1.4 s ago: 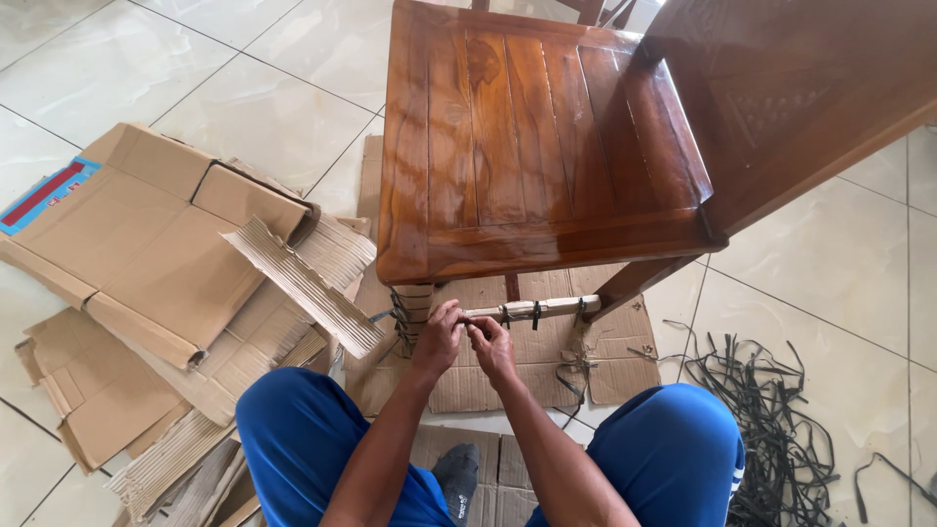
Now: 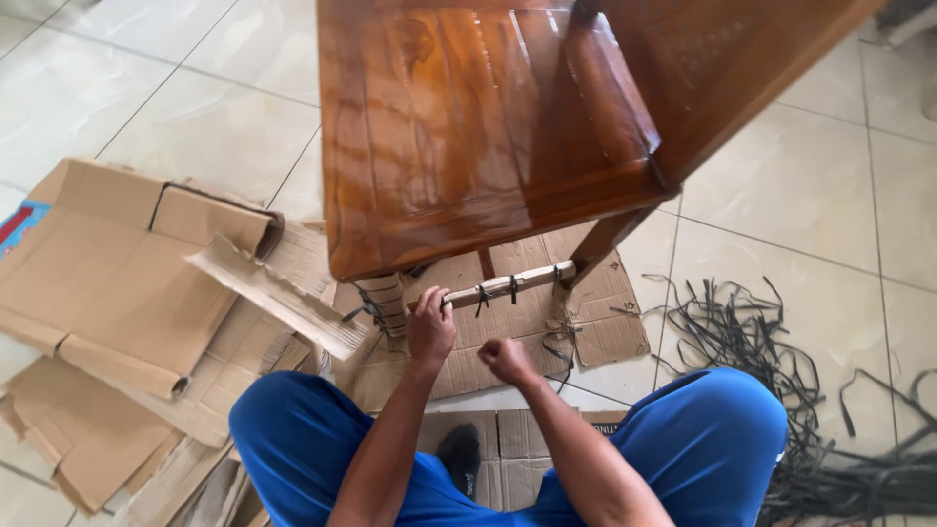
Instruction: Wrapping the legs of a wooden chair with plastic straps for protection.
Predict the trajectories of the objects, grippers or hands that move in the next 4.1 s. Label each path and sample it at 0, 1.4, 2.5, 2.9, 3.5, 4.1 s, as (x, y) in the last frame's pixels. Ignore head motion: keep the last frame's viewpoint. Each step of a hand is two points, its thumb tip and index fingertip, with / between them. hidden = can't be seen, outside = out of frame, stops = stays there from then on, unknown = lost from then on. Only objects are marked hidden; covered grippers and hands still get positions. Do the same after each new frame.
glossy wooden chair: (490, 124) (474, 106) (469, 80) (487, 72) (471, 82) (471, 82)
flat cardboard mat: (490, 307) (490, 307) (496, 262) (495, 254) (483, 252) (483, 252)
left hand: (449, 308)/(449, 292) (485, 208)/(488, 183) (509, 212)/(445, 165) (475, 206)/(418, 143) (461, 325)/(467, 300) (391, 397)/(386, 375)
right hand: (481, 358)/(477, 354) (591, 232)/(604, 207) (553, 238)/(585, 207) (536, 249)/(574, 222) (527, 307)/(537, 284) (446, 369)/(442, 357)

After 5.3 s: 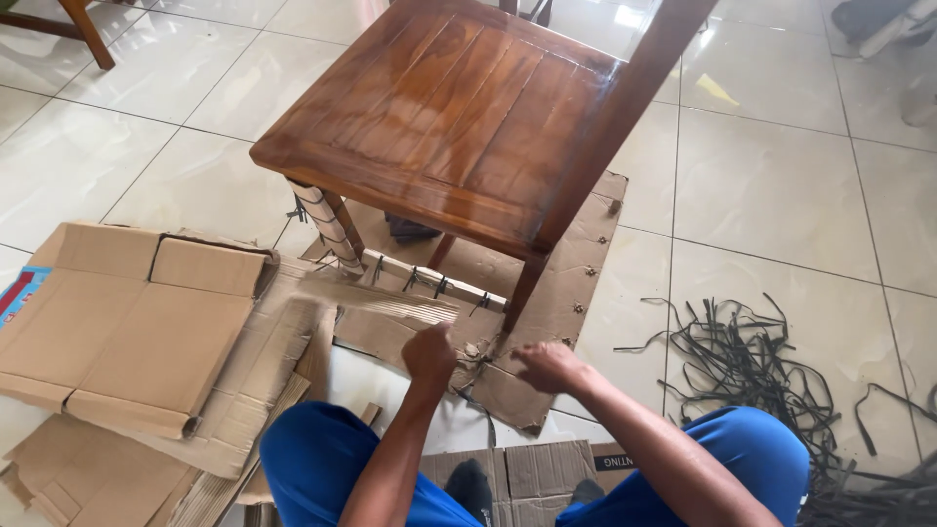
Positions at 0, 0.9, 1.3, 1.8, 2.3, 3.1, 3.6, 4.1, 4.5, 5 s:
folded corrugated cardboard strip: (378, 300) (539, 299) (529, 288) stops
black plastic strap: hidden hidden hidden hidden hidden hidden hidden (706, 378) (640, 344) (579, 323)
black plastic strap: hidden hidden hidden hidden hidden (699, 376) (662, 378) (617, 390) stops
left hand: (442, 338)/(450, 331) (533, 290)/(506, 253) (546, 287)/(514, 251) (540, 294)/(502, 261) (548, 364)/(538, 351) (579, 427)/(578, 411) (576, 427)/(576, 412) (567, 422)/(565, 407) (576, 378)/(575, 359) (554, 305)/(544, 308)
right hand: (520, 374)/(514, 359) (563, 281)/(559, 267) (545, 278)/(546, 262) (557, 281)/(560, 263) (588, 324)/(592, 311) (680, 402)/(696, 383) (649, 396)/(642, 383) (678, 375)/(693, 363) (638, 346)/(635, 347) (618, 326)/(613, 320)

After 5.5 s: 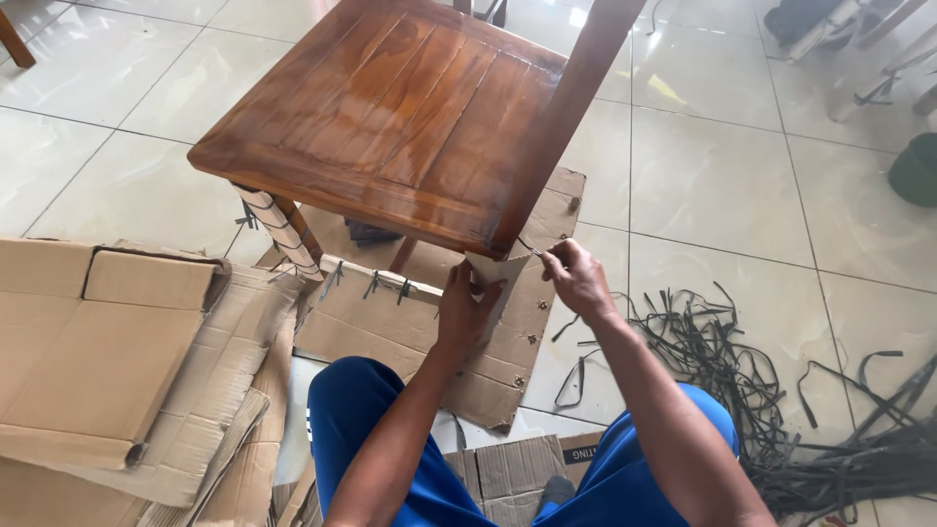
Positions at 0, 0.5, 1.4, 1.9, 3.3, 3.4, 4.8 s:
black plastic strap: (542, 258) (517, 273) (498, 271) (478, 270) (496, 272) (496, 274) (493, 297)
left hand: (503, 287)/(475, 263) (511, 287)/(484, 270) (467, 249)/(469, 243) (460, 270)/(457, 278) (481, 281)/(480, 277) (486, 279)/(483, 276) (495, 294)/(492, 293)
right hand: (542, 258)/(542, 258) (508, 277)/(508, 261) (468, 277)/(482, 252) (472, 276)/(486, 253) (494, 287)/(508, 267) (499, 282)/(515, 260) (504, 309)/(503, 308)

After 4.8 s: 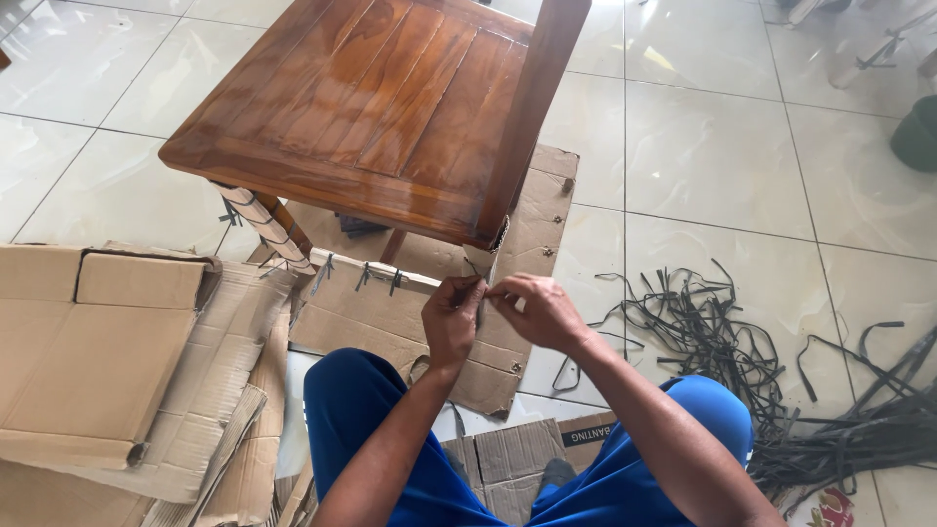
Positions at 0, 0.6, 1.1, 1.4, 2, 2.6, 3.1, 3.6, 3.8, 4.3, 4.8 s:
black plastic strap: (483, 287) (483, 283) (481, 280) (481, 275) stops
left hand: (486, 284)/(482, 283) (490, 296)/(490, 294) (481, 303)/(481, 290) (481, 295)/(485, 290) (481, 285)/(482, 282) (484, 279)/(481, 283) (435, 260)/(465, 270) (480, 271)/(476, 278) (479, 271)/(475, 278) (479, 279)/(475, 273) (476, 283)/(477, 279)
right hand: (495, 299)/(494, 298) (482, 277)/(483, 280) (488, 280)/(486, 286) (490, 288)/(486, 278) (491, 293)/(483, 279) (493, 291)/(487, 283) (489, 282)/(488, 277) stops

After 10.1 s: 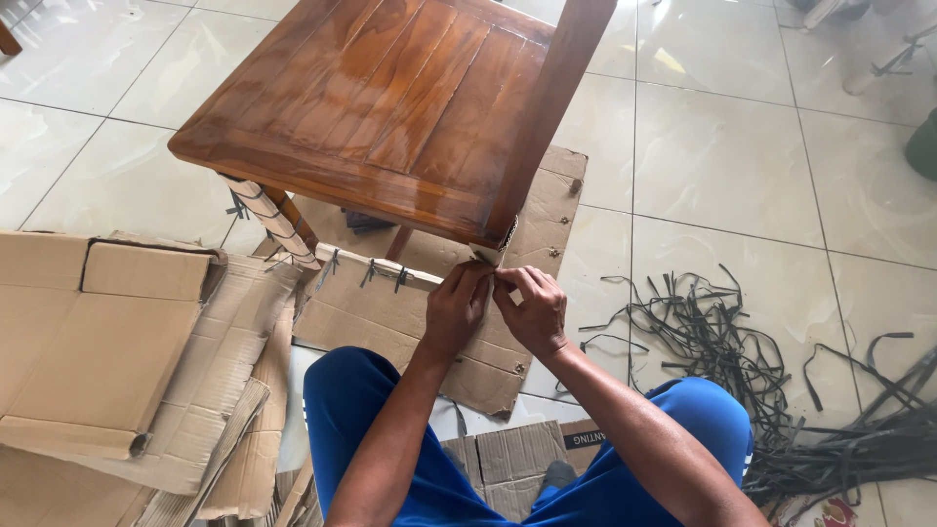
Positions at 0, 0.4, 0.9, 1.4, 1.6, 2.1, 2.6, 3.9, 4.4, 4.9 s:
black plastic strap: (561, 384) (561, 384) (561, 384) (561, 384) (561, 384) (561, 384) (561, 384) (561, 384) (585, 366) (580, 360)
left hand: (487, 273)/(492, 273) (490, 277)/(493, 271) (488, 272)/(492, 271) (479, 266)/(485, 265) (480, 269)/(482, 265) (499, 274)/(498, 275) (500, 274)/(495, 279) (520, 403)/(521, 389) (515, 402)/(515, 387) (516, 396)/(516, 381)
right hand: (497, 279)/(496, 276) (498, 283)/(497, 275) (497, 280)/(497, 272) (508, 284)/(509, 282) (508, 292)/(509, 289) (501, 297)/(503, 294) (504, 310)/(505, 308) (642, 367)/(650, 346) (604, 375)/(595, 358) (595, 384)/(578, 366)

